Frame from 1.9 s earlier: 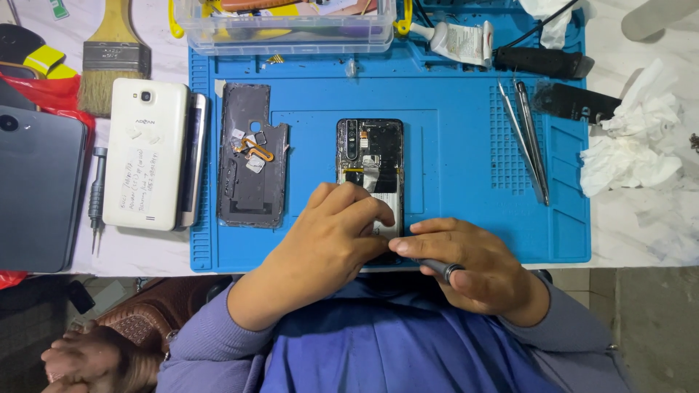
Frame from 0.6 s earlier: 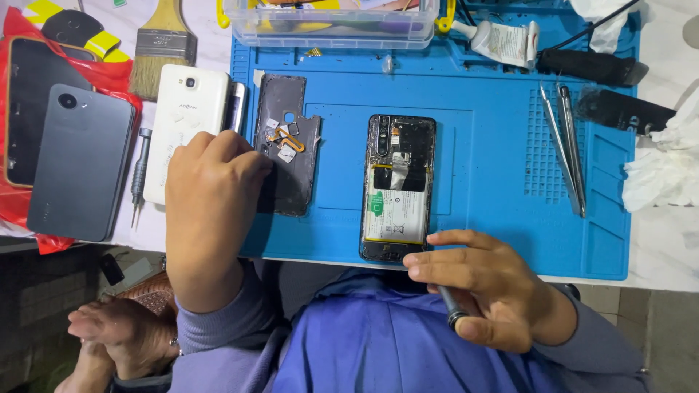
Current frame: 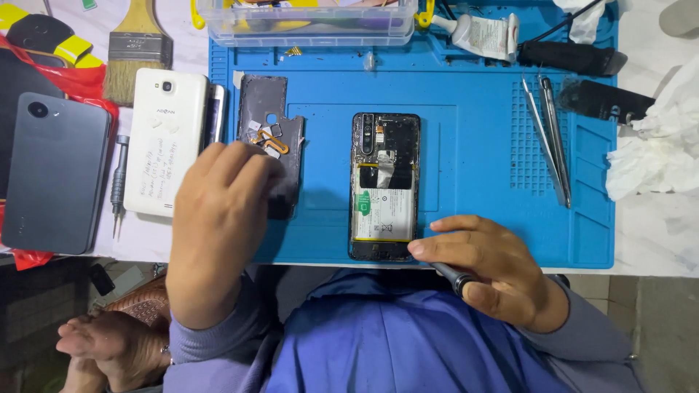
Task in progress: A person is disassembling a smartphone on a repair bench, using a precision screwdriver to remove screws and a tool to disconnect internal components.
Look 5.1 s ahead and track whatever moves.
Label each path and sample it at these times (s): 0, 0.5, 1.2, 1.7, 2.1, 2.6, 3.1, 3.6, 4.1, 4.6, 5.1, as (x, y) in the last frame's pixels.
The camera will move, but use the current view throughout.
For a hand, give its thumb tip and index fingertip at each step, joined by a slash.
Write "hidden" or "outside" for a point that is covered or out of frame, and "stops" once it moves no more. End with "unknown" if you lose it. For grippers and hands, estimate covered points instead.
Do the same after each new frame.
silver precision screwdriver with black cap: (448, 273) (454, 279) (447, 281) (449, 282) (527, 310) (510, 325) (505, 326) (503, 309) (431, 283) (392, 277) (374, 273)
left hand: (262, 168)/(269, 181) (385, 222)/(388, 237) (387, 221)/(398, 227) (394, 225)/(397, 232) (405, 245)/(404, 250) (412, 245)/(411, 250) (411, 242)/(409, 250) (401, 231)/(411, 224) (348, 203)/(351, 200) (328, 203)/(327, 193) (324, 204)/(324, 191)
right hand: (466, 288)/(420, 254) (475, 293)/(428, 260) (463, 295)/(416, 258) (465, 303)/(423, 266) (474, 303)/(501, 284) (459, 312)/(480, 299) (454, 308)/(477, 298) (458, 302)/(479, 288) (409, 280)/(452, 299) (379, 276)/(405, 293) (365, 274)/(382, 286)

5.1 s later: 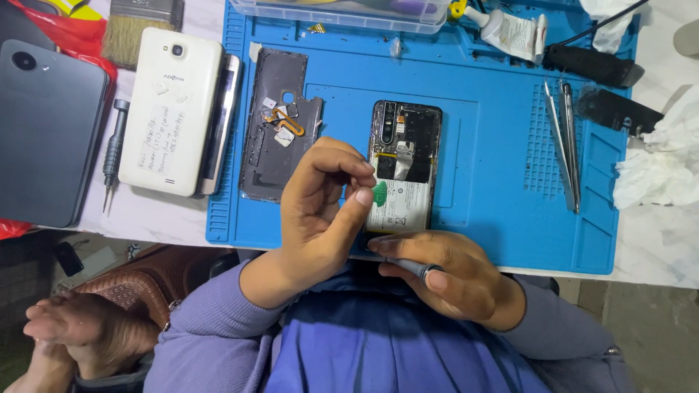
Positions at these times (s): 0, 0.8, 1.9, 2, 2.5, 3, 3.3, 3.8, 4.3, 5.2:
silver precision screwdriver with black cap: (408, 265) (388, 257) (390, 264) (380, 274) (387, 269) (380, 283) (384, 270) (386, 294) (381, 279) (378, 271)
left hand: (363, 189)/(364, 176) (258, 213)/(254, 198) (208, 189)/(207, 189) (210, 187)/(209, 187) (203, 189)/(202, 189) (212, 185)/(216, 177) (233, 144)/(242, 142) (241, 175)/(244, 172) (250, 170)/(251, 173) (259, 167)/(247, 170)
right hand: (390, 265)/(431, 277) (379, 261)/(402, 264) (377, 272)/(387, 273) (380, 290)/(355, 254) (393, 282)/(376, 257) (376, 292)/(358, 265) (394, 287)/(374, 263) (391, 312)/(365, 277) (385, 297)/(371, 267) (391, 289)/(383, 267)

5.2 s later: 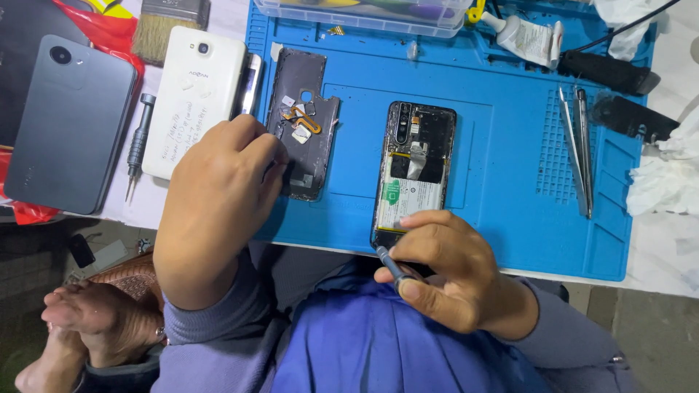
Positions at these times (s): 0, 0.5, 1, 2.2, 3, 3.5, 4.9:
silver precision screwdriver with black cap: (391, 265) (394, 280) (401, 271) (532, 284) (530, 279) (529, 273) (410, 242)
left hand: (277, 163)/(266, 165) (326, 174)/(316, 184) (351, 175)/(352, 188) (429, 214)/(428, 223) (428, 208)/(428, 214) (416, 197)/(414, 203) (370, 215)/(362, 208)
right hand: (404, 282)/(395, 261) (399, 293)/(376, 263) (414, 293)/(388, 261) (485, 278)/(501, 255) (479, 269)/(503, 248) (483, 266)/(495, 240) (395, 248)/(441, 244)

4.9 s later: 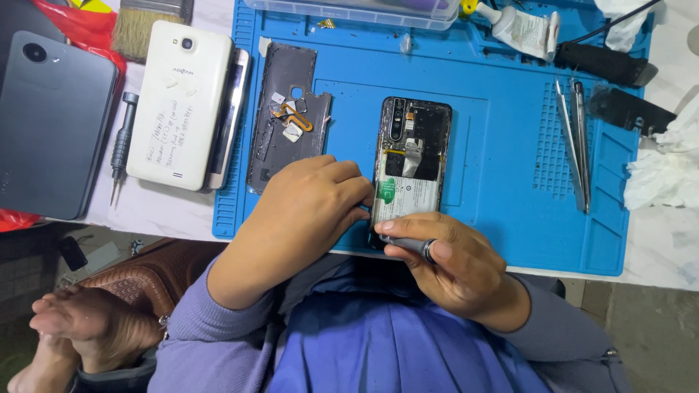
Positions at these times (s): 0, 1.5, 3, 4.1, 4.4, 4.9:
silver precision screwdriver with black cap: (408, 243) (380, 237) (402, 254) (391, 265) (397, 254) (399, 258)
left hand: (366, 214)/(359, 207) (344, 183)/(333, 179) (353, 185)/(340, 172) (277, 150)/(277, 150) (230, 155)/(230, 158) (262, 144)/(256, 150)
right hand: (393, 249)/(442, 247) (388, 242)/(381, 244) (377, 262)/(396, 264) (396, 278)/(366, 244) (381, 266)/(406, 267) (382, 262)/(415, 270)

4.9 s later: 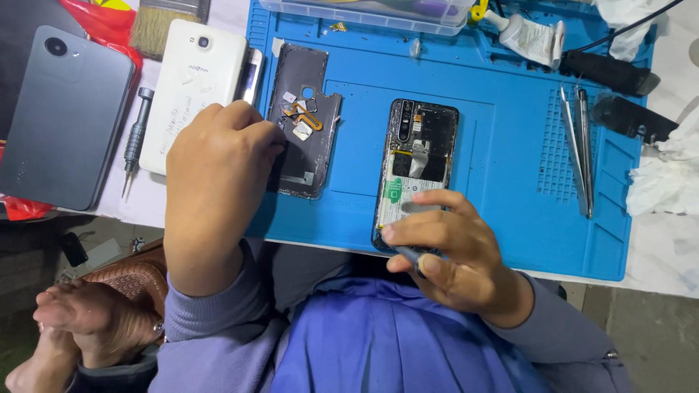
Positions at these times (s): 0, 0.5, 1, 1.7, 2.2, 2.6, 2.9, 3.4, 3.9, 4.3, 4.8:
silver precision screwdriver with black cap: (408, 253) (400, 250) (409, 260) (539, 273) (527, 267) (527, 266) (528, 251) (530, 249) (584, 228) (601, 142) (593, 89)
left hand: (274, 142)/(267, 147) (275, 136)/(274, 143) (348, 159)/(358, 174) (405, 190)/(409, 204) (415, 198)/(414, 211) (418, 201)/(416, 210) (420, 197)/(417, 205) (418, 196)/(420, 184) (410, 178)/(407, 185) (412, 188)/(421, 153) (415, 204)/(424, 148)
right hand: (390, 258)/(426, 262) (389, 245)/(415, 259) (419, 276)/(383, 247) (495, 262)/(510, 246) (483, 257)/(532, 260) (478, 255)/(567, 279) (482, 249)/(634, 294) (487, 244)/(635, 289) (540, 225)/(693, 258) (547, 156)/(697, 119) (549, 113)/(682, 41)

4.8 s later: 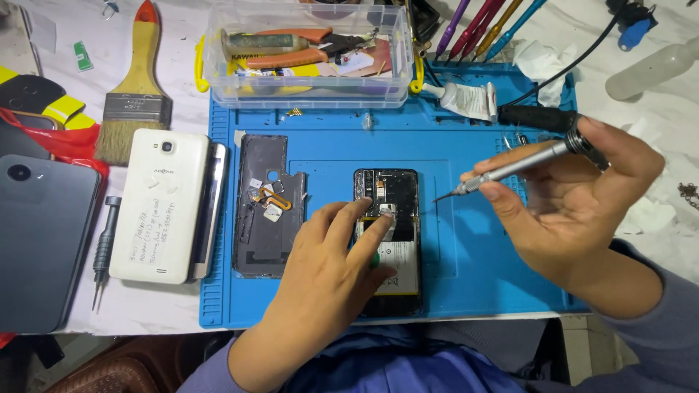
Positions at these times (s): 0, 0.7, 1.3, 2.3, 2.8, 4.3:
silver precision screwdriver with black cap: (516, 167) (431, 159) (422, 168) (398, 182) (415, 172) (410, 187)
left hand: (389, 268)/(387, 218) (388, 270)/(384, 219) (388, 269)/(387, 221) (387, 271)/(387, 221) (333, 241)/(336, 222) (255, 205)/(250, 214)
right hand: (487, 183)/(571, 133) (413, 176)/(460, 133) (406, 186)/(442, 153) (394, 193)/(411, 173) (408, 183)/(445, 151) (404, 189)/(429, 179)

